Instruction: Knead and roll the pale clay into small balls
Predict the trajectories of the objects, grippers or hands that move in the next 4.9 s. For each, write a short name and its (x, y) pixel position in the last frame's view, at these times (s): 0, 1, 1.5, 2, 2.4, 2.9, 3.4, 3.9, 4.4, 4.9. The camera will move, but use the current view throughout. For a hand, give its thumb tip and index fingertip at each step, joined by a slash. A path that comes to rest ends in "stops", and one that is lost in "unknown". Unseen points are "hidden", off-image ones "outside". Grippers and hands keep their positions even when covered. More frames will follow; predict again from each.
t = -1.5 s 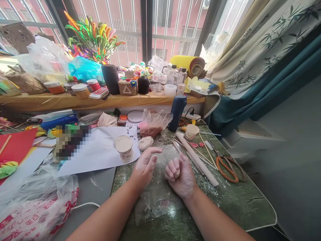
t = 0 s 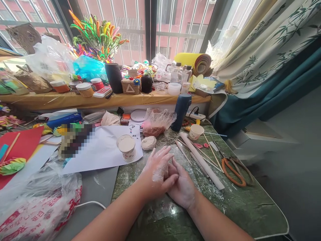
small pale clay ball: hidden (173, 168) (177, 167) (177, 177) (167, 170) (157, 163) (148, 157) (151, 155) (149, 154) (147, 155)
left hand: (173, 176)/(176, 157) (176, 178)/(179, 159) (178, 175)/(183, 159) (178, 180)/(179, 160) (171, 170)/(171, 157) (157, 146)/(158, 159) (148, 142)/(150, 156) (147, 143)/(155, 146) (144, 143)/(152, 146) (141, 142)/(150, 146)
right hand: (171, 158)/(159, 160) (178, 156)/(173, 166) (179, 156)/(174, 165) (182, 157)/(182, 182) (177, 155)/(165, 160) (183, 150)/(181, 149) (189, 160)/(185, 158) (198, 135)/(197, 130) (188, 137)/(193, 136) (188, 137)/(193, 137)

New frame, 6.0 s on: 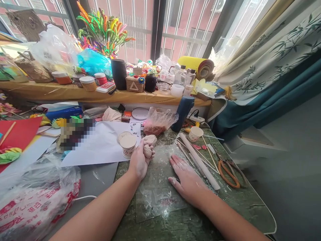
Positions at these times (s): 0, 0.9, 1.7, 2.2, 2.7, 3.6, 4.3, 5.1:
small pale clay ball: (147, 151) (148, 152) (149, 152) (148, 151) (163, 156) (166, 154) (164, 164) (162, 176)
left hand: (144, 139)/(150, 144) (141, 139)/(152, 145) (142, 139)/(152, 145) (142, 139)/(152, 144) (163, 151)/(166, 148) (147, 142)/(154, 146) unknown
right hand: (166, 187)/(165, 164) (192, 131)/(196, 135) (173, 156)/(181, 163) (158, 182)/(154, 166) (168, 163)/(168, 152) (164, 158)/(160, 150) (157, 179)/(152, 171) (157, 176)/(154, 170)

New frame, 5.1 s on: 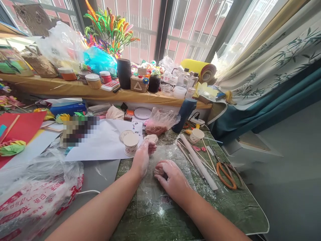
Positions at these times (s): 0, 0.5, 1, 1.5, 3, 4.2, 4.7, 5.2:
small pale clay ball: (162, 173) (162, 162) hidden hidden (163, 167) (157, 185) (155, 184) (172, 159)
left hand: (148, 140)/(154, 145) (149, 140)/(155, 145) (144, 141)/(150, 149) (144, 141)/(150, 150) (147, 139)/(151, 146) (148, 139)/(152, 146) unknown
right hand: (158, 174)/(156, 167) (162, 157)/(162, 155) (157, 142)/(153, 141) (158, 145)/(156, 142) (163, 174)/(158, 165) (161, 185)/(156, 181) (158, 183)/(153, 178) (174, 152)/(167, 152)

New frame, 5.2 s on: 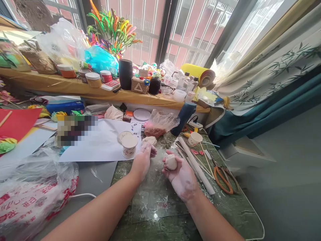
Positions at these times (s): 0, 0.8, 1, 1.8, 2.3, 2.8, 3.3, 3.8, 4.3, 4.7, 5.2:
small pale clay ball: (171, 163) (182, 171) (183, 171) (178, 172) (175, 173) hidden hidden hidden hidden (169, 151) (176, 158)
left hand: (152, 144)/(155, 152) (149, 143)/(153, 150) (152, 144)/(155, 152) (159, 146)/(155, 161) (177, 182)/(182, 170) (151, 147)/(159, 148) (164, 154)/(163, 158) (169, 161)/(167, 163) (156, 148)/(165, 152) (164, 154)/(166, 150) (156, 145)/(152, 163)
right hand: (173, 156)/(166, 155) (186, 149)/(185, 168) (185, 150)/(188, 169) (176, 159)/(172, 159) (178, 161)/(173, 160) (183, 151)/(189, 167) (178, 150)/(166, 152) (172, 157)/(165, 157) (185, 147)/(187, 163) (188, 144)/(175, 145) (176, 151)/(172, 153)

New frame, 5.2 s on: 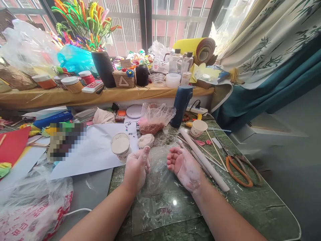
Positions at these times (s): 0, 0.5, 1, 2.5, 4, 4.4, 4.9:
small pale clay ball: (174, 159) (183, 165) (154, 151) (180, 155) hidden hidden (158, 151)
left hand: (147, 148)/(146, 169) (164, 168)/(170, 157) (162, 162)/(158, 149) (156, 158)/(160, 151) (168, 170)/(170, 156) (150, 149)/(149, 165) (155, 155)/(158, 139)
right hand: (174, 148)/(170, 151) (183, 146)/(184, 160) (182, 152)/(166, 151) (189, 143)/(179, 149) (189, 143)/(169, 150) (163, 158)/(154, 161) (155, 158)/(156, 148)

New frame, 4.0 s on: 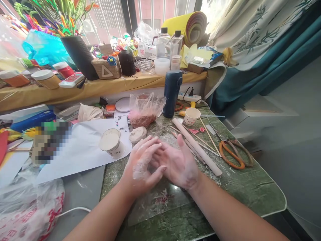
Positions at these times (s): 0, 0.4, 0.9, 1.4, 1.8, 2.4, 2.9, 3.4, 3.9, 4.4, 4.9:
small pale clay ball: hidden hidden (148, 144) (163, 131) (159, 129) (154, 128) (155, 136) (160, 154) (150, 149) (151, 152) (152, 155)
left hand: (159, 162)/(160, 148) (139, 143)/(139, 160) (144, 150)/(148, 132) unknown
right hand: (179, 133)/(158, 142) (152, 151)/(144, 155) (146, 152)/(147, 141) (165, 134)/(158, 132) (157, 135)/(152, 132) (154, 131)/(150, 127) (154, 138)/(151, 133) (161, 139)/(162, 149) (159, 138)/(150, 150) (151, 148)/(146, 154) (162, 139)/(150, 143)

